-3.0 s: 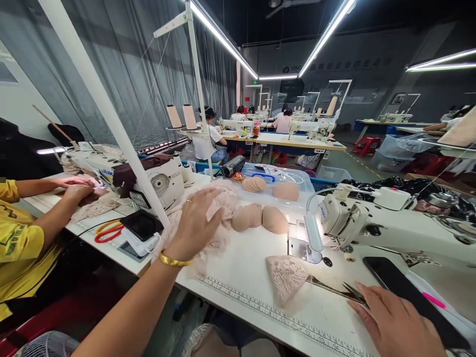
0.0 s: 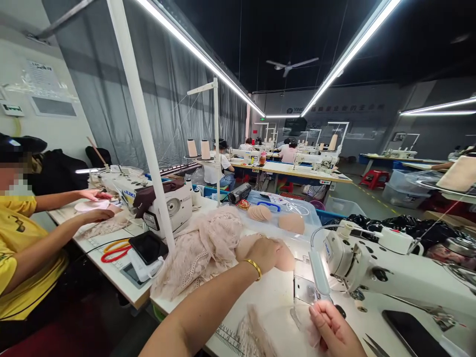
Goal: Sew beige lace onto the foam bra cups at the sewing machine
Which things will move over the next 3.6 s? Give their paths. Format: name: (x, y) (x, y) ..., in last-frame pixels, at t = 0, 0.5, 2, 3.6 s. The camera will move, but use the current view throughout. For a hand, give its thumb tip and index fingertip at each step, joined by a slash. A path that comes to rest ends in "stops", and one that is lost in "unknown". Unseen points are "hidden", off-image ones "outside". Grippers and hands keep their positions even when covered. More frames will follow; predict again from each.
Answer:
beige lace piece: (279, 327) (283, 342) (278, 279) (296, 270)
beige foam bra cup: (281, 255) (288, 289) (302, 290) (312, 291)
left hand: (285, 252)/(284, 251) (273, 274)/(271, 265) (308, 313)/(300, 313) unknown
right hand: (314, 303)/(312, 324) (325, 301)/(313, 318) (337, 326)/(319, 318) (337, 317)/(323, 311)

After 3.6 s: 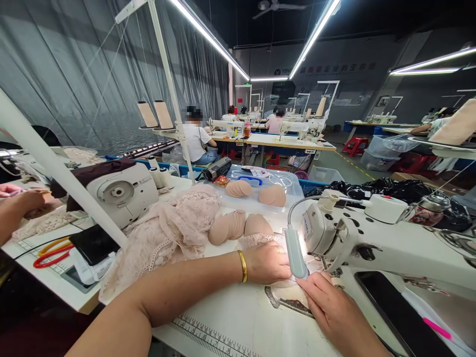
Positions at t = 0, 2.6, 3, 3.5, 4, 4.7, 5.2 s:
beige lace piece: (271, 248) (252, 313) (261, 333) (267, 340) (290, 337) (311, 324) (312, 323)
beige foam bra cup: (286, 268) (263, 329) (272, 343) (276, 350) (293, 345) (304, 306) (308, 307)
right hand: (309, 291)/(296, 286) (307, 345)/(295, 295) unknown

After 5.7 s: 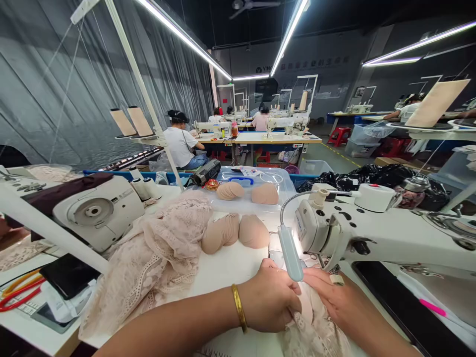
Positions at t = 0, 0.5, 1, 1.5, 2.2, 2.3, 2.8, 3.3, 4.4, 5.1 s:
beige lace piece: (312, 322) (296, 317) (296, 315) (294, 304) (294, 270) (294, 270) (300, 283) (297, 287) (297, 280) (298, 282)
beige foam bra cup: (306, 307) (296, 303) (296, 304) (295, 296) (294, 270) (294, 270) (300, 283) (299, 289) (298, 280) (299, 282)
metal tweezers: hidden hidden hidden hidden hidden hidden (349, 299) hidden (329, 271) (333, 277)
left hand: (287, 311)/(288, 317) (273, 290)/(275, 292) (270, 286)/(273, 287) (270, 280)/(274, 280) (287, 301)/(275, 285) (287, 308)/(276, 285) (272, 320)/(286, 299) (276, 284)/(285, 290) (277, 275)/(272, 280) (278, 279)/(275, 283)
right hand: (316, 287)/(300, 283) (317, 293)/(308, 299) (322, 290)/(311, 292) unknown

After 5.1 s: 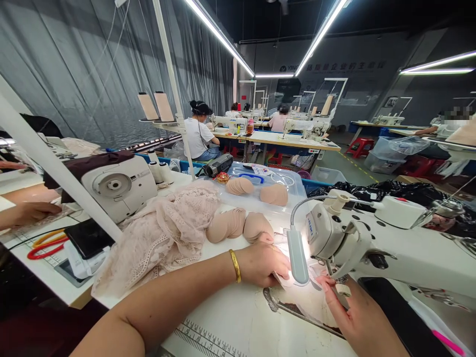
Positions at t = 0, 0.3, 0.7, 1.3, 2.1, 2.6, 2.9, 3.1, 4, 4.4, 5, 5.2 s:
beige lace piece: (301, 283) (300, 281) (295, 279) (288, 265) (281, 246) stops
beige foam bra cup: (301, 283) (300, 281) (296, 279) (288, 265) (283, 246) stops
beige lace piece: hidden hidden hidden hidden hidden (174, 255) (180, 293) (211, 328) (222, 338) (239, 327) outside (225, 340)
beige foam bra cup: hidden hidden hidden hidden (216, 233) (216, 233) (216, 233) (216, 233) (216, 233) (222, 229) (243, 314) outside
metal tweezers: (336, 286) (337, 285) (336, 296) hidden hidden hidden hidden hidden hidden hidden hidden hidden
left hand: (278, 277)/(274, 280) (278, 278)/(278, 279) (280, 285)/(275, 282) (286, 310)/(278, 303) (283, 294)/(276, 290) (172, 252)/(185, 243) (196, 282)/(206, 281) outside (211, 311)/(204, 312) (224, 230)/(221, 229) (235, 306)/(224, 295) (247, 353)/(255, 287)
right hand: (328, 284)/(324, 284) (326, 288)/(325, 286) (322, 293)/(318, 286) (312, 307)/(302, 311) (315, 292)/(304, 280) unknown

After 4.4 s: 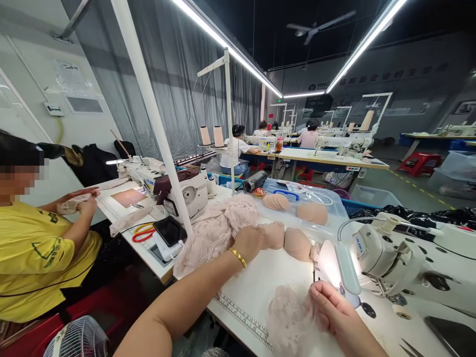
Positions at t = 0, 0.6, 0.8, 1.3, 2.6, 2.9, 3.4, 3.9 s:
beige lace piece: (292, 319) (291, 341) (285, 321) (289, 250) (302, 293) (311, 303) (323, 300) (327, 292)
beige foam bra cup: (266, 236) (297, 307) (290, 341) (308, 278) (333, 295) (334, 295) (339, 292) (336, 289)
left hand: (268, 236)/(265, 235) (291, 296)/(279, 287) (308, 330)/(307, 286) (306, 308)/(293, 296) (329, 304)/(319, 301) (333, 304)/(320, 298) (335, 297)/(327, 291) (335, 290)/(327, 284)
right hand: (311, 282)/(313, 302) (314, 291)/(309, 300) (307, 306)/(307, 315) (340, 309)/(322, 299) (359, 318)/(341, 312) (355, 313)/(338, 304) (361, 308)/(355, 315) (357, 310)/(346, 305)

